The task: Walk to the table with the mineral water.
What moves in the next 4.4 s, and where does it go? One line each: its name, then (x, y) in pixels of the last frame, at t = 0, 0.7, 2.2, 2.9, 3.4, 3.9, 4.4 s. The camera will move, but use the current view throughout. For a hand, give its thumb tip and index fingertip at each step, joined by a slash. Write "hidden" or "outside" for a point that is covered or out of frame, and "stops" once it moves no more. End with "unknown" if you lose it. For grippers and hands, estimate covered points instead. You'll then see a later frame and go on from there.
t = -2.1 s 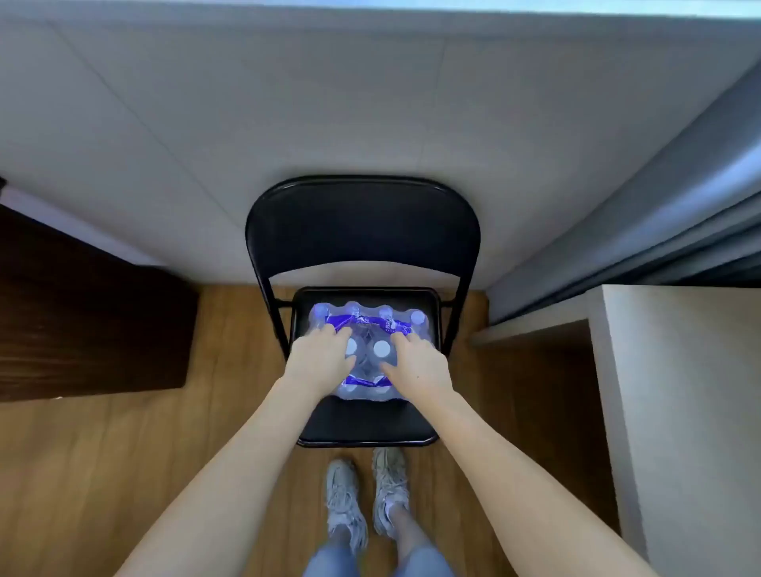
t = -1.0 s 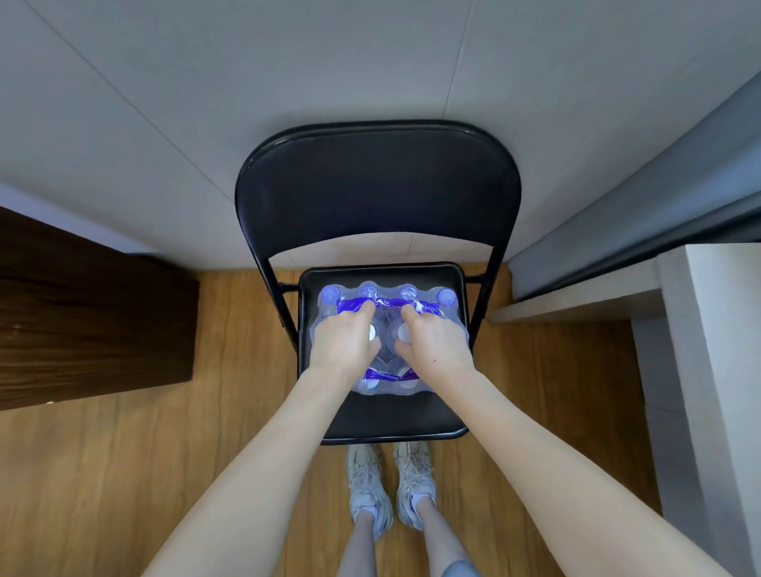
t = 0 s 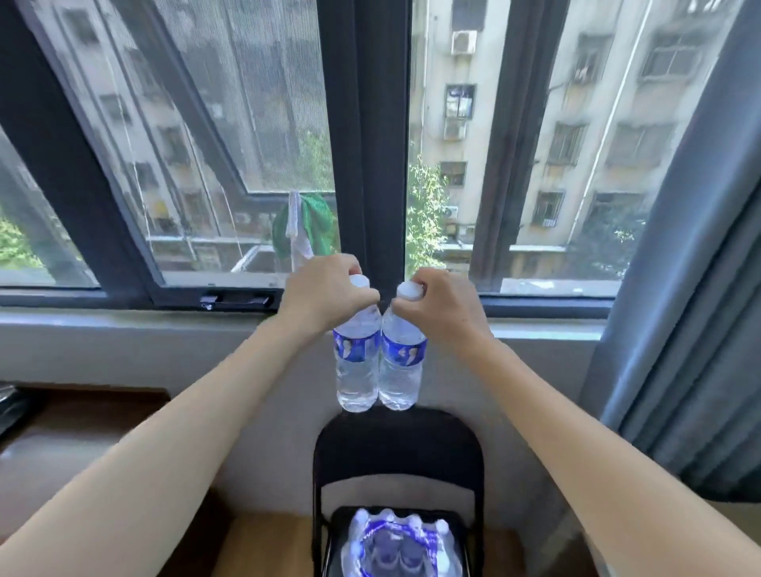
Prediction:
clear water bottle with blue label: (357, 347) (265, 294) hidden hidden outside outside outside
clear water bottle with blue label: (403, 349) (327, 294) outside outside outside outside outside
left hand: (370, 294)/(358, 289) (268, 208)/(240, 213) unknown
right hand: (401, 301)/(417, 303) (293, 208)/(338, 214) unknown

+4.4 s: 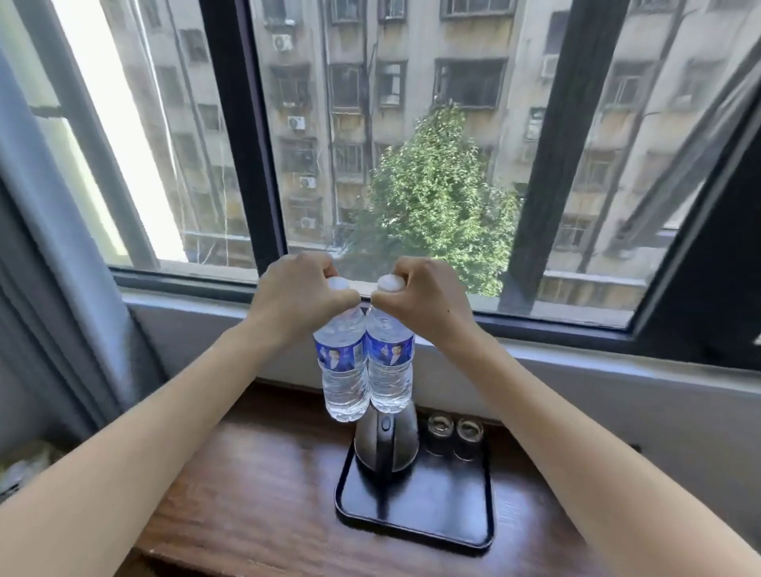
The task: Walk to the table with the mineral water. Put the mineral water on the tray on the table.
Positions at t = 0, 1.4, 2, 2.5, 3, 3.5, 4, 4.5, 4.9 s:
clear water bottle with blue label: (341, 355) (439, 555) (436, 548) (436, 543) (446, 471) (445, 444) (442, 451) stops
clear water bottle with blue label: (390, 349) (473, 561) (479, 558) (479, 554) (487, 483) (477, 454) (475, 457) stops
left hand: (354, 297)/(333, 295) (444, 524)/(428, 516) (450, 574)/(431, 521) (451, 571)/(439, 522) (461, 496)/(446, 458) (461, 461)/(445, 429) (451, 473)/(443, 430) stops
right hand: (376, 295)/(399, 297) (474, 535)/(492, 538) outside/(491, 536) (458, 573)/(479, 528) (468, 496)/(490, 466) (460, 461)/(480, 439) (453, 465)/(481, 443) (456, 466)/(485, 441) (455, 467)/(487, 440)

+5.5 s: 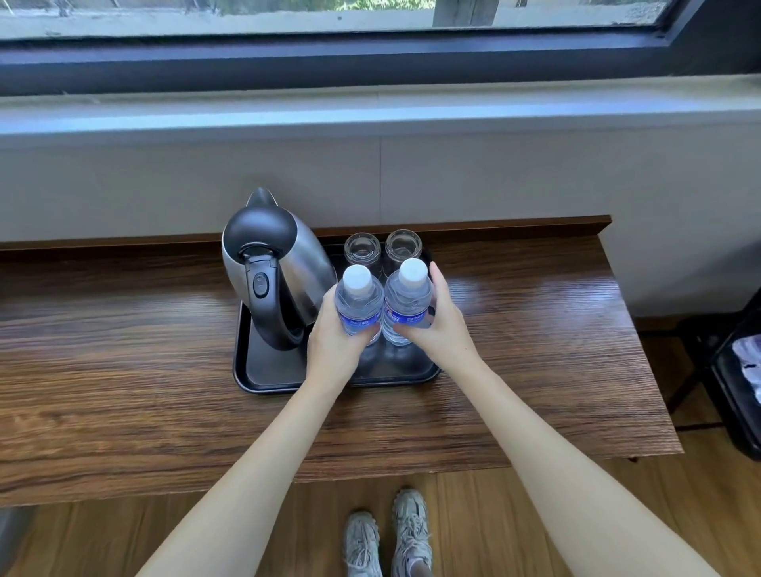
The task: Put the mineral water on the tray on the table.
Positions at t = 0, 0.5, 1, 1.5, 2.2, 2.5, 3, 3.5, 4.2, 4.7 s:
clear water bottle with blue label: (359, 302) (360, 301) (359, 303) (359, 302) (360, 301) (361, 302) (360, 301) (361, 301) (367, 343) (367, 350)
clear water bottle with blue label: (408, 299) (408, 298) (407, 297) (408, 297) (408, 297) (409, 298) (409, 297) (408, 297) (416, 338) (418, 343)
left hand: (381, 324)/(351, 283) (382, 321)/(352, 284) (386, 318)/(352, 284) (379, 326)/(353, 284) (375, 324)/(352, 283) (377, 324)/(351, 283) (378, 321)/(351, 284) (378, 323)/(351, 286) (387, 367)/(364, 326) (392, 373)/(366, 326)
right hand: (386, 325)/(427, 263) (378, 322)/(411, 278) (381, 318)/(413, 281) (387, 318)/(416, 275) (390, 319)/(417, 278) (386, 315)/(418, 282) (392, 324)/(418, 286) (393, 324)/(417, 286) (400, 363)/(426, 325) (396, 371)/(424, 324)

